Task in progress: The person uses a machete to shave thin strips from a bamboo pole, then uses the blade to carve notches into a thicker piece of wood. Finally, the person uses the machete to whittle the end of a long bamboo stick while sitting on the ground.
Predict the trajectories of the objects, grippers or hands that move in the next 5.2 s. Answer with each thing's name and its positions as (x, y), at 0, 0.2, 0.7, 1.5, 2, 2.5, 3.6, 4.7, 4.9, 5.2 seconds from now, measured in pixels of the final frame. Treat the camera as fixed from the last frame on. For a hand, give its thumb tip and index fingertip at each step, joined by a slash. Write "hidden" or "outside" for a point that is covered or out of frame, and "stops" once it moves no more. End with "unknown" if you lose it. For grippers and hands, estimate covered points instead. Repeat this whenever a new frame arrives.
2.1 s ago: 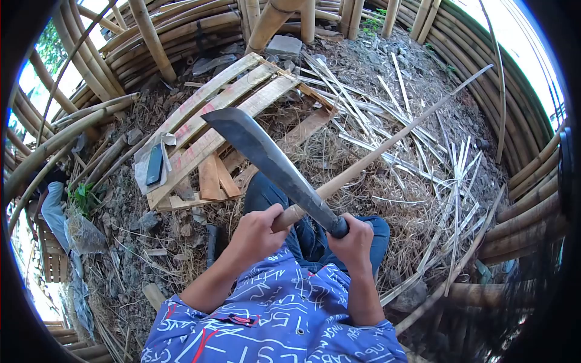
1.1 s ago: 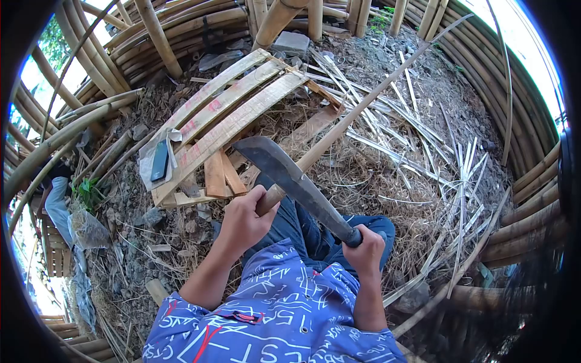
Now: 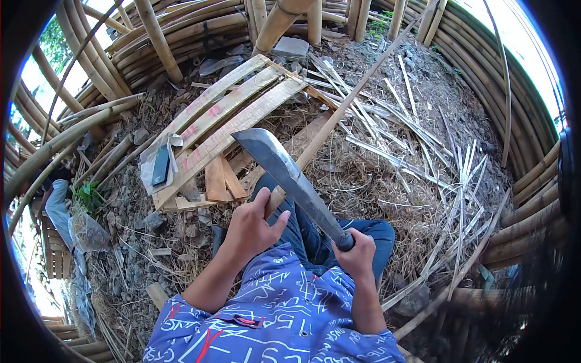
machete with black handle: (295, 184) (292, 184) (290, 177) (347, 157) (331, 165) (414, 159) (397, 153) (416, 150) (407, 154) (431, 154)
long thin bamboo strip: (340, 111) (335, 110) (376, 147) (381, 160) (392, 163) (390, 186) (367, 186) (365, 182) (367, 190) (358, 193)
left hand: (284, 212)/(270, 199) (284, 213)/(270, 199) (295, 227)/(284, 224) (301, 230)/(288, 227) (309, 228)/(299, 225) (293, 246)/(290, 239) (273, 259)/(266, 250) (231, 255)/(226, 250) (234, 253)/(229, 249) (224, 256)/(220, 251)
right hand: (334, 238)/(343, 237) (326, 241)/(334, 239) (339, 228)/(347, 226) (348, 223)/(353, 223) (344, 235)/(349, 234) (402, 214)/(403, 216) (393, 208)/(393, 207) (422, 206)/(423, 204) (414, 213)/(415, 210) (427, 207)/(428, 207)

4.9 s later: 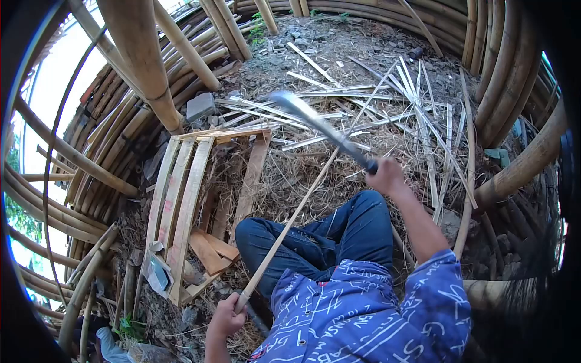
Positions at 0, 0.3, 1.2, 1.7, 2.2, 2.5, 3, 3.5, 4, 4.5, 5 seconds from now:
machete with black handle: (325, 129) (349, 109) (391, 144) (417, 153) (331, 122) (309, 124) (379, 125) (350, 179) (278, 219) (287, 206) (271, 220)
long thin bamboo strip: (315, 184) (309, 193) (294, 224) (154, 180) (216, 215) (268, 186) (288, 161) (294, 178) (312, 183) (315, 186) (313, 191)
left hand: (243, 305)/(237, 304) (236, 311)/(231, 310) (211, 310)/(210, 302) (154, 319)/(148, 318) (177, 308)/(176, 308) (189, 315)/(182, 317) (187, 309)/(182, 313) (251, 266)/(248, 267) (284, 255)/(278, 254) (297, 265)/(290, 266) (294, 279)/(287, 268)
right hand: (370, 171)/(371, 167) (381, 154)/(384, 154) (388, 166)/(390, 171) (414, 169)/(415, 172) (353, 176)/(357, 175) (347, 169)/(350, 165) (384, 167)/(387, 172) (347, 221)/(351, 223) (311, 257)/(315, 255) (324, 235)/(326, 234) (326, 234)/(328, 231)

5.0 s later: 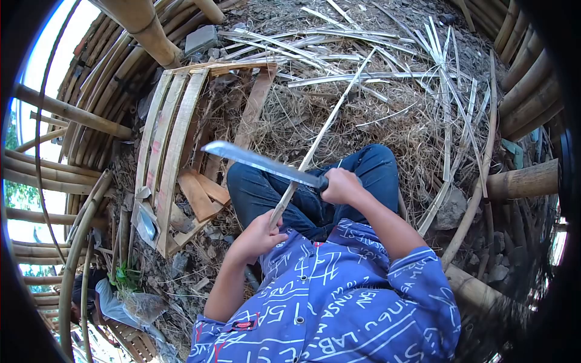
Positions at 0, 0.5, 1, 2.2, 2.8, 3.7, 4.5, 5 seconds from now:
machete with black handle: (268, 165) (274, 154) (285, 166) (272, 175) (262, 183) (269, 169) (267, 170) (289, 144)
long thin bamboo strip: (320, 137) (318, 147) (326, 157) (319, 159) (311, 148) (309, 153) (307, 149) (308, 157)
left hand: (287, 239)/(281, 226) (282, 254)/(275, 238) (279, 260)/(274, 247) (270, 260)/(265, 252) (274, 241)/(267, 236) (268, 238)/(266, 239) (256, 240)/(256, 239) (250, 255)/(251, 253)
right hand: (328, 189)/(331, 184) (336, 183)/(339, 177) (341, 196)/(342, 192) (339, 199)/(340, 193) (313, 225)/(313, 221) (324, 209)/(325, 206) (327, 199)/(328, 194) (343, 175)/(347, 172)

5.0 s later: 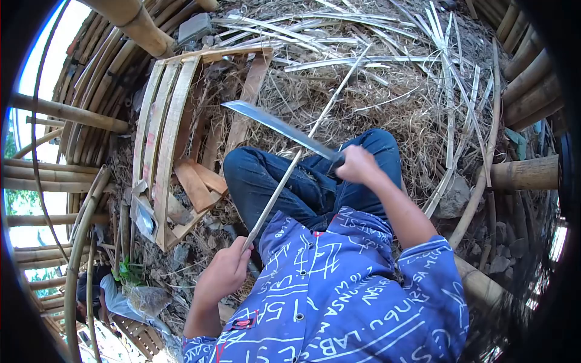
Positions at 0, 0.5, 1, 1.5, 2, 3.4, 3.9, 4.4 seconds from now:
machete with black handle: (286, 130) (324, 100) (351, 92) (316, 117) (344, 121) (344, 121) (327, 120) (358, 113)
long thin bamboo strip: (305, 143) (309, 156) (310, 153) (289, 139) (284, 161) (295, 154) (308, 176) (314, 169)
left hand: (247, 248)/(248, 245) (242, 268)/(244, 263) (239, 266)/(243, 263) (223, 240)/(222, 244) (242, 197)/(227, 179) (288, 164)/(277, 168) (294, 189)/(289, 197) (293, 184)/(288, 191)
right hand: (344, 161)/(347, 158) (360, 139)/(365, 137) (374, 140)/(376, 141) (351, 168)/(354, 167) (360, 174)/(365, 177) (361, 177)/(367, 179) (360, 177)/(364, 174) (381, 169)/(385, 169)

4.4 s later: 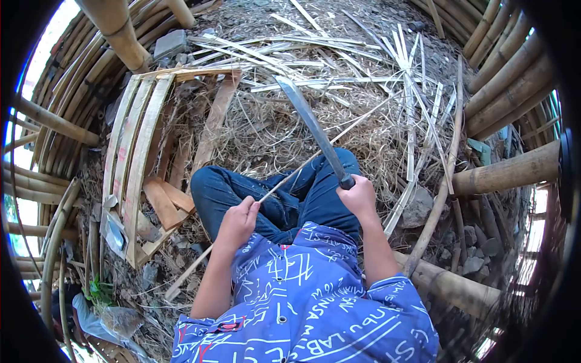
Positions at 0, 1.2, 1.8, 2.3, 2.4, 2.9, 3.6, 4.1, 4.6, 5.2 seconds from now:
machete with black handle: (318, 132) (254, 137) (351, 151) (363, 156) (389, 149) (441, 135) (437, 146) (437, 152) (437, 158) (367, 185)
long thin bamboo strip: (277, 187) (184, 88) (176, 119) (235, 111) (265, 98) (388, 112) stops
flat pale bamboo strip: (434, 134) (434, 134) (434, 134) (434, 134) (434, 134) (434, 134) (434, 134) (411, 102) (408, 105) (378, 129)
left hand: (257, 200)/(253, 207) (196, 7)/(196, 23) (151, 29)/(156, 42) (203, 28)/(219, 32) (232, 50)/(237, 50) (200, 188)/(207, 176) (189, 192)/(194, 186) (191, 192)/(195, 186) (188, 191)/(195, 187) (272, 179)/(273, 179)
right hand: (340, 184)/(345, 184) (281, 215)/(291, 210) (303, 215)/(315, 207) (323, 225)/(334, 216) (339, 207)/(351, 201) (425, 168)/(428, 172) (444, 180)/(448, 177) (447, 182)/(449, 179) (419, 181)/(426, 179) (352, 200)/(355, 196)

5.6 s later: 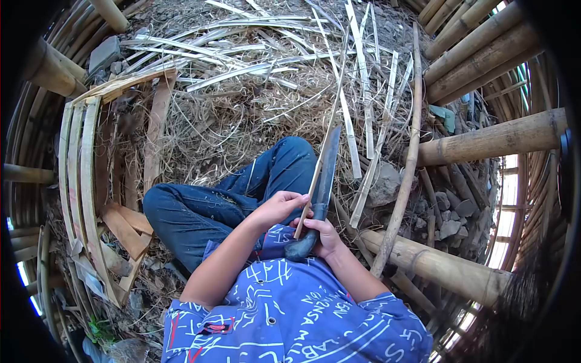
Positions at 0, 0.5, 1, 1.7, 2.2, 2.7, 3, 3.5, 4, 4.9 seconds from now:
machete with black handle: (324, 186) (341, 195) (339, 189) (340, 186) (344, 171) (318, 164) (301, 161) (283, 160) (256, 170) (184, 200)
flat pale bamboo strip: (330, 132) (308, 142) (301, 132) (296, 139) (243, 119) (175, 102) (190, 130) (198, 145) (198, 147) (213, 148)
left hand: (309, 194)/(311, 204) (284, 204)/(284, 208) (268, 195)/(264, 205) (255, 222)/(247, 220) (204, 265)/(209, 260) (198, 251)/(184, 254) (178, 251)/(173, 257) (182, 250)/(172, 253) (189, 247)/(180, 253) (203, 259)/(197, 265)
right hand: (305, 217)/(305, 212) (319, 223)/(323, 215) (315, 224)/(319, 217) (314, 226)/(318, 218) (312, 223)/(318, 214) (296, 223)/(300, 215) (286, 222)/(290, 215) (278, 226)/(281, 217) (260, 228)/(264, 221) (232, 233)/(245, 220)

